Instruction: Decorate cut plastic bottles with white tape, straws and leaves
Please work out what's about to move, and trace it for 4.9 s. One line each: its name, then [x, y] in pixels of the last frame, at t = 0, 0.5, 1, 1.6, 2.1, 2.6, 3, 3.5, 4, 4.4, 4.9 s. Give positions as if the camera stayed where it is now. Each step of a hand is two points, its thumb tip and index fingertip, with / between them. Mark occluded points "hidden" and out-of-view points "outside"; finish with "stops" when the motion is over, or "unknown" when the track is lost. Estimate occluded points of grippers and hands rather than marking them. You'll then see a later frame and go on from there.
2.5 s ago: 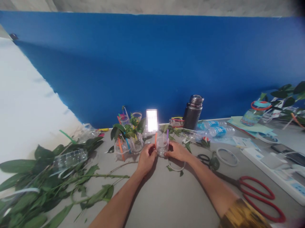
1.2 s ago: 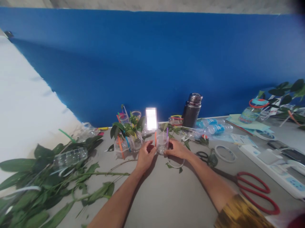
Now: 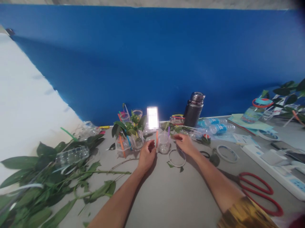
small dark green leaf sprig: hidden hidden [179, 132] [184, 135] [157, 144] [149, 136] [151, 136] [151, 136] [154, 135] [155, 136] [157, 137]
left hand: [154, 148]/[155, 141] [154, 148]/[155, 141] [155, 148]/[156, 142] [152, 144]/[153, 143] [161, 148]/[162, 149] [151, 140]/[154, 142] [153, 139]/[154, 146] [153, 140]/[155, 144] [154, 139]/[154, 143] [154, 139]/[155, 145] [156, 140]/[157, 146]
right hand: [177, 141]/[172, 137] [176, 139]/[175, 137] [176, 138]/[174, 141] [184, 126]/[184, 129] [164, 147]/[164, 148] [164, 144]/[161, 140] [165, 143]/[162, 143] [165, 143]/[162, 143] [164, 144]/[161, 146] stops

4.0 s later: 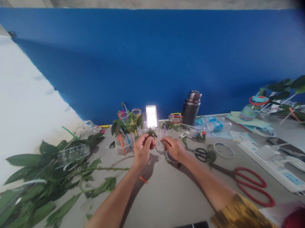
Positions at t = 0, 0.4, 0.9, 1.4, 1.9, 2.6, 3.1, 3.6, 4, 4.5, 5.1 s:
small dark green leaf sprig: [152, 133] [153, 133] [155, 134] [156, 135] [159, 134] [160, 131] stops
foxtail grass stem: hidden hidden hidden hidden hidden hidden [177, 129] [189, 115] [171, 124] [174, 124] [164, 122]
left hand: [152, 136]/[153, 141] [152, 137]/[153, 143] [154, 138]/[155, 144] [156, 139]/[155, 144] [155, 139]/[155, 142] [151, 144]/[153, 142] [151, 143]/[153, 141] [152, 141]/[152, 142] [160, 146]/[158, 140] [165, 148]/[167, 155] [160, 142]/[161, 154]
right hand: [162, 142]/[160, 143] [162, 142]/[159, 144] [161, 143]/[159, 145] [162, 143]/[159, 143] [162, 143]/[159, 144] [180, 127]/[176, 131] [176, 135]/[175, 137] [186, 118]/[185, 120] [172, 126]/[172, 127] [177, 125]/[176, 126] [161, 142]/[161, 144]

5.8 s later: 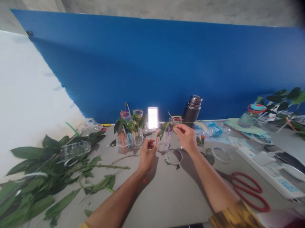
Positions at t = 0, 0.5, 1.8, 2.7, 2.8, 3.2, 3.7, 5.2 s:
cut clear plastic bottle with orange and purple straws: [163, 141] [161, 141] [160, 140] [156, 137] stops
foxtail grass stem: [173, 123] [169, 123] [169, 128] [163, 115] [164, 115] [164, 115] [165, 114] [164, 121]
left hand: [156, 146]/[154, 142] [158, 147]/[154, 139] [163, 147]/[158, 133] [161, 145]/[155, 131] stops
right hand: [174, 127]/[173, 129] [172, 129]/[171, 131] [167, 133]/[168, 136] [164, 124]/[165, 127] [164, 123]/[165, 127] [165, 124]/[166, 127] [166, 123]/[166, 126] [164, 132]/[165, 134]

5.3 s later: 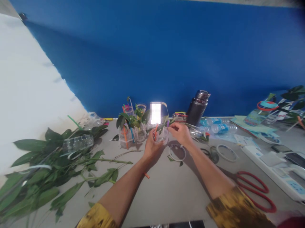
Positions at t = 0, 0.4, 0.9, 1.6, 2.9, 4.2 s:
foxtail grass stem: [168, 117] [172, 117] [169, 116] [168, 115] [177, 136] hidden
right hand: [168, 128]/[169, 130] [169, 127]/[169, 131] [169, 129]/[169, 131] [168, 129]/[167, 130] [172, 125]/[170, 127] [174, 137]/[172, 139]

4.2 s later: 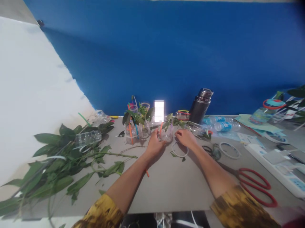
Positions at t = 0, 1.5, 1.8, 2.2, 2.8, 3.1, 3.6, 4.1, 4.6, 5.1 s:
pale green leaf sprig: hidden hidden hidden hidden [139, 152] [160, 141] [163, 135] [153, 126] [153, 117] [152, 120]
left hand: [165, 141]/[161, 129] [132, 157]/[133, 160] [137, 155]/[138, 159] [137, 156]/[138, 160] [146, 141]/[144, 140] [153, 133]/[148, 135] [157, 140]/[154, 140] [158, 133]/[153, 134] [162, 128]/[160, 130] [163, 128]/[160, 131]
right hand: [177, 134]/[175, 136] [163, 157]/[162, 160] [157, 156]/[154, 156] [143, 155]/[140, 156] [145, 152]/[144, 154] [153, 141]/[153, 141] [157, 137]/[160, 144] [170, 128]/[167, 130] [170, 133]/[168, 132] [167, 128]/[165, 129]

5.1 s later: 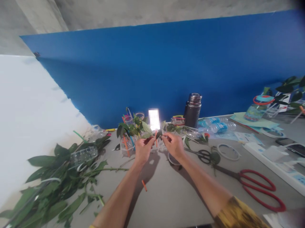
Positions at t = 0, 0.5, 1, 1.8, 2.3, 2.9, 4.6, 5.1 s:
small dark green leaf sprig: [159, 134] [159, 135] [167, 138] [163, 139] [162, 139] [163, 138] [167, 136] [168, 136]
pale green leaf sprig: [146, 130] [143, 129] [143, 130] [146, 128] [146, 131] [151, 131] [158, 132] [158, 131]
left hand: [157, 137]/[155, 141] [154, 135]/[152, 139] [154, 136]/[153, 142] [157, 134]/[155, 137] [155, 136]/[154, 137] [156, 138]/[156, 137] [165, 150]/[160, 136] [163, 154]/[156, 137]
right hand: [162, 136]/[161, 137] [165, 142]/[161, 140] [171, 142]/[169, 145] [169, 144]/[165, 147] [169, 144]/[164, 146] [169, 144]/[166, 146] [176, 138]/[173, 137] [215, 152]/[204, 146]

